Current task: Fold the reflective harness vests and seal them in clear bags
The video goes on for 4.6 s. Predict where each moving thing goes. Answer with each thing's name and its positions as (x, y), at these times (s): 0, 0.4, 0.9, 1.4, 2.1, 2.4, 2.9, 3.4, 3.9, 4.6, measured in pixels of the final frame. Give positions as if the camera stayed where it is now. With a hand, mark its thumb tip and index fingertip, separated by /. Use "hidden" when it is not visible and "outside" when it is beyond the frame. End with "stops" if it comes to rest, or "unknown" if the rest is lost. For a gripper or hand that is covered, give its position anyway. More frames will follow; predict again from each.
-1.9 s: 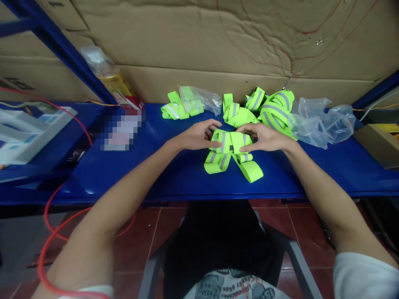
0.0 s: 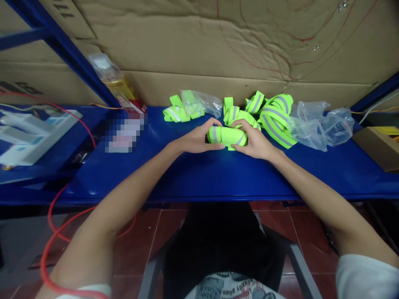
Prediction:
neon reflective harness vest: (227, 136) (226, 138) (235, 141) (234, 142) (231, 137) (227, 148) (232, 136) (233, 134) (236, 132) hidden
clear plastic zip bag: (202, 103) (202, 103) (202, 103) (202, 103) (206, 104) (223, 114) (225, 112) (214, 107) (211, 104) (240, 97)
left hand: (221, 148)/(222, 130) (221, 144)/(222, 136) (224, 145)/(233, 145) (228, 145)/(237, 142) (192, 105)/(192, 104) (211, 121)/(214, 123) (218, 127)/(229, 119) (224, 130)/(232, 124) (230, 136)/(238, 129) (234, 141)/(231, 122)
right hand: (234, 147)/(231, 129) (231, 148)/(235, 136) (229, 161)/(224, 124) (229, 154)/(224, 134) (229, 151)/(227, 135) (228, 161)/(221, 140) (232, 146)/(230, 125) (234, 145)/(233, 121) (229, 141)/(236, 119) unknown

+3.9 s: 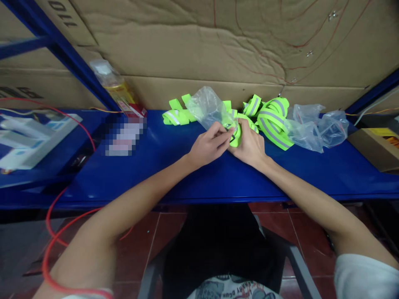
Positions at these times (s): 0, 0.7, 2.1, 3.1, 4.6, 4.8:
neon reflective harness vest: (234, 135) hidden (230, 131) (222, 131) (216, 124) (217, 123)
clear plastic zip bag: (209, 108) (237, 101) (221, 118) (217, 125) stops
left hand: (228, 139)/(236, 131) (232, 143)/(229, 125) (219, 133)/(223, 119) (223, 134)/(223, 127) (218, 138)/(215, 143) (220, 142)/(215, 143)

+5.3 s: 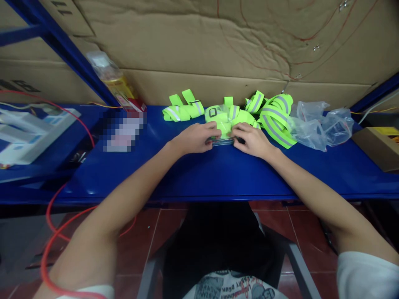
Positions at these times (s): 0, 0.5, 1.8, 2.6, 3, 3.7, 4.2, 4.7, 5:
neon reflective harness vest: (218, 121) (219, 122) (226, 128) (228, 150) (223, 147) (221, 150) (224, 146) stops
clear plastic zip bag: (219, 125) (219, 125) (231, 121) (228, 146) (223, 144) (221, 146) (225, 143) stops
left hand: (209, 142)/(215, 142) (206, 143)/(210, 143) (232, 137)/(224, 112) (228, 124)/(226, 130) (226, 125)/(222, 125) (224, 118)/(223, 125) (216, 113)/(212, 123) (214, 111)/(210, 119) (214, 111)/(209, 117)
right hand: (236, 139)/(229, 139) (232, 139)/(229, 140) (228, 130)/(238, 108) (236, 121)/(232, 127) (237, 118)/(235, 124) (238, 120)/(238, 123) (240, 118)/(242, 121) stops

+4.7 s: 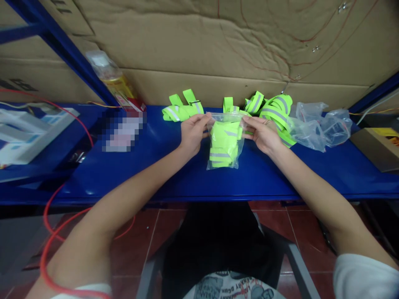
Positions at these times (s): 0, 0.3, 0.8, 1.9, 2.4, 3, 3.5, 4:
neon reflective harness vest: (224, 145) (225, 144) (228, 146) (231, 154) (233, 159) (233, 164) (234, 165) (233, 168)
clear plastic zip bag: (225, 141) (225, 141) (229, 143) (232, 151) (233, 156) (233, 161) (234, 162) (233, 167)
left hand: (214, 111)/(211, 119) (215, 111)/(210, 117) (221, 114)/(215, 121) (228, 126)/(225, 128) (230, 130)/(226, 131) (234, 137)/(228, 138) (233, 136)/(227, 138) (234, 143)/(229, 143)
right hand: (242, 117)/(244, 119) (242, 117)/(244, 119) (242, 116)/(244, 120) (236, 125)/(239, 126) (233, 129)/(238, 130) (231, 136)/(235, 136) (232, 140)/(234, 138) (230, 146)/(231, 142)

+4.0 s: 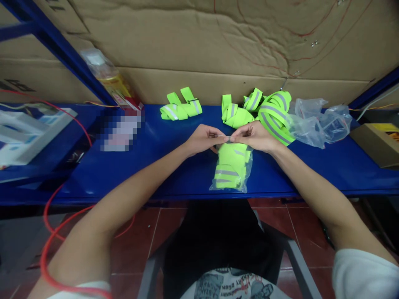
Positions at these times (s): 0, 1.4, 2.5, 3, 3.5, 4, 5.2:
neon reflective harness vest: (232, 166) (226, 169) (228, 170) (229, 167) (229, 167) (222, 138) (216, 116)
clear plastic zip bag: (232, 164) (226, 168) (228, 169) (228, 166) (229, 167) (220, 135) (216, 119)
left hand: (232, 140)/(227, 140) (225, 144)/(222, 144) (228, 141)/(215, 147) (228, 138)/(215, 144) (228, 136)/(215, 143) (199, 99)/(203, 120) (206, 126)/(214, 107)
right hand: (228, 143)/(229, 140) (228, 143)/(229, 143) (227, 140)/(228, 142) (228, 137)/(230, 140) (228, 135)/(230, 135) (227, 140)/(227, 135) (218, 138)/(209, 128)

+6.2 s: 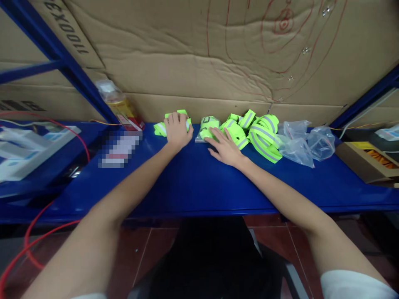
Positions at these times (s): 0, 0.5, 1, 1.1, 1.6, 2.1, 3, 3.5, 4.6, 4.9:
neon reflective harness vest: (175, 123) (180, 123) (174, 118) (170, 116) (206, 140) (207, 142) (209, 147) (223, 141) stops
left hand: (191, 125)/(187, 119) (188, 133)/(178, 121) (173, 116)/(172, 125) (163, 108)/(170, 121) (200, 123)/(200, 133) (192, 119)/(197, 140) (212, 150)/(215, 145) (218, 169)/(217, 152) (219, 166)/(219, 154) (220, 158)/(211, 146)
right hand: (209, 149)/(204, 139) (210, 144)/(208, 135) (240, 124)/(240, 121) (227, 131)/(227, 127) (210, 150)/(214, 129) unknown

